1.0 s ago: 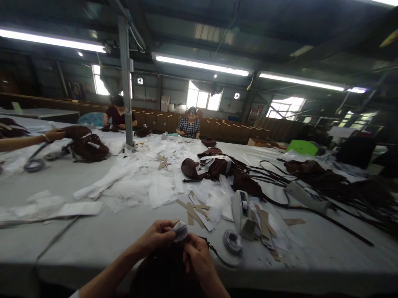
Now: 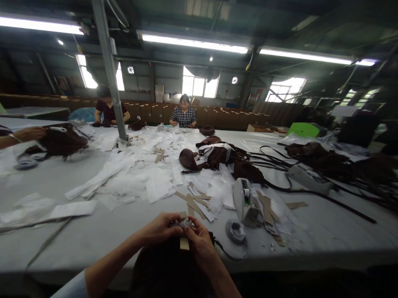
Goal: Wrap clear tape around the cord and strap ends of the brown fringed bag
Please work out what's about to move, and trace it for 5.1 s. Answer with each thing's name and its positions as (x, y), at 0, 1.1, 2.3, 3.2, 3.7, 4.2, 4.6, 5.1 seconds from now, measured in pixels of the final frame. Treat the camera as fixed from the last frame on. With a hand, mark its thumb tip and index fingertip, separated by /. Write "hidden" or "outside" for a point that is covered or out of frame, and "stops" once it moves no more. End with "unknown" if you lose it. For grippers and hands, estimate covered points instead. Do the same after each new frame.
brown fringed bag: (171, 269) (175, 265) (168, 247) (173, 264) (177, 264) (179, 265) (186, 263) (191, 256)
coiled strap in white wrapping: (185, 224) (185, 229) hidden (180, 218) (178, 217) (186, 223) (187, 219) (190, 217)
brown cardboard strip: (185, 240) (189, 246) (183, 213) (177, 206) (177, 208) (177, 210) stops
left hand: (182, 230)/(181, 230) (183, 228)/(186, 230) (187, 219)/(188, 221) (183, 214)/(182, 220) (182, 201)/(183, 212) (187, 208)/(188, 219) (184, 216)/(186, 224) (185, 214)/(189, 222)
right hand: (186, 226)/(186, 217) (185, 218)/(183, 220) (186, 221)/(182, 219) (186, 217)/(182, 206) (183, 217)/(179, 206) (181, 225)/(186, 218) (189, 231)/(193, 204) (195, 217)/(191, 209)

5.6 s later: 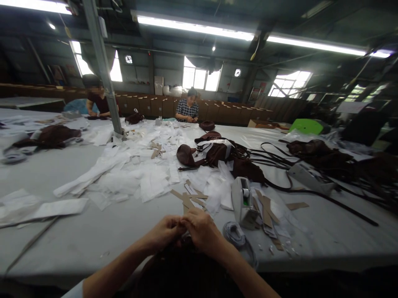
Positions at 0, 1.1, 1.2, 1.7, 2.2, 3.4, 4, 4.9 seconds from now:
brown fringed bag: (182, 269) (180, 269) (180, 268) (173, 282) (171, 283) (180, 286) (192, 280) (199, 267)
coiled strap in white wrapping: (185, 233) (182, 228) (184, 228) hidden hidden (193, 237) (190, 232) (186, 229)
left hand: (189, 225)/(188, 234) (183, 228)/(188, 229) (185, 228)/(187, 231) (185, 235)/(182, 218) (184, 239)/(186, 226) (190, 239)/(190, 240) (190, 234)/(191, 236) (185, 230)/(185, 234)
right hand: (184, 220)/(182, 226) (187, 231)/(185, 228) (189, 232)/(186, 229) (176, 249)/(187, 235) (182, 252)/(190, 239) (191, 255)/(189, 227) (193, 236)/(186, 225) (253, 207)/(252, 212)

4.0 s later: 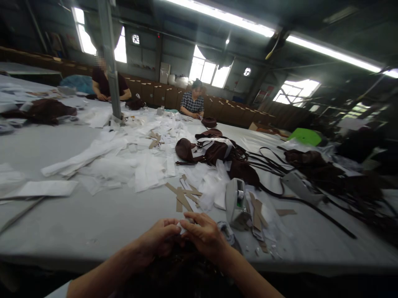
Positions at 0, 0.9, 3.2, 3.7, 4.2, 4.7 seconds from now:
brown fringed bag: (180, 276) (188, 263) hidden hidden (155, 234) (166, 258)
coiled strap in white wrapping: (183, 228) (179, 224) hidden hidden (170, 203) (160, 202)
right hand: (186, 232)/(179, 221) (247, 209)/(245, 213) unknown

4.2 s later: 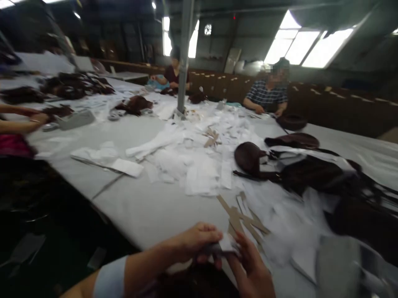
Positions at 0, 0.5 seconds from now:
brown fringed bag: (199, 283) outside
coiled strap in white wrapping: (225, 246) (212, 237)
left hand: (227, 236)/(228, 250) (214, 237)/(212, 240)
right hand: (235, 259)/(244, 234) outside/(268, 284)

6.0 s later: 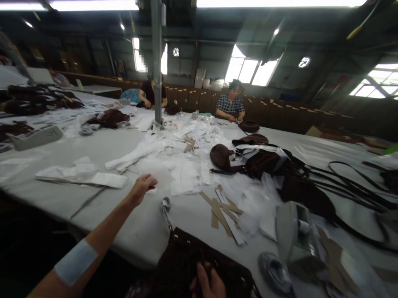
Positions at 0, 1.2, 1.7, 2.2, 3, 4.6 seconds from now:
brown fringed bag: (202, 267) (197, 286) (195, 285) stops
small white wrapping sheet: (151, 188) outside (198, 290) (197, 288) (197, 295) (198, 283)
left hand: (157, 180)/(156, 178) (204, 285)/(205, 289) (204, 288)/(202, 292) (204, 287)/outside (199, 276)/(198, 283) (193, 296)/(205, 280)
right hand: (198, 261)/(195, 266) outside outside outside (204, 282)/(200, 288) (204, 267)/(203, 287)

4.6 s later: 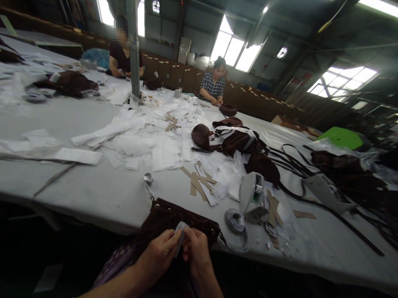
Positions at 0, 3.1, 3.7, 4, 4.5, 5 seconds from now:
left hand: (177, 243)/(186, 231) (186, 236)/(179, 244) (182, 237)/(183, 242) (180, 242)/(181, 248) (184, 234)/(180, 241) (184, 234)/(183, 239)
right hand: (186, 222)/(185, 235) (261, 222)/(261, 236) (183, 232)/(183, 244) (181, 229)/(187, 250) (188, 231)/(187, 245) (182, 244)/(179, 243)

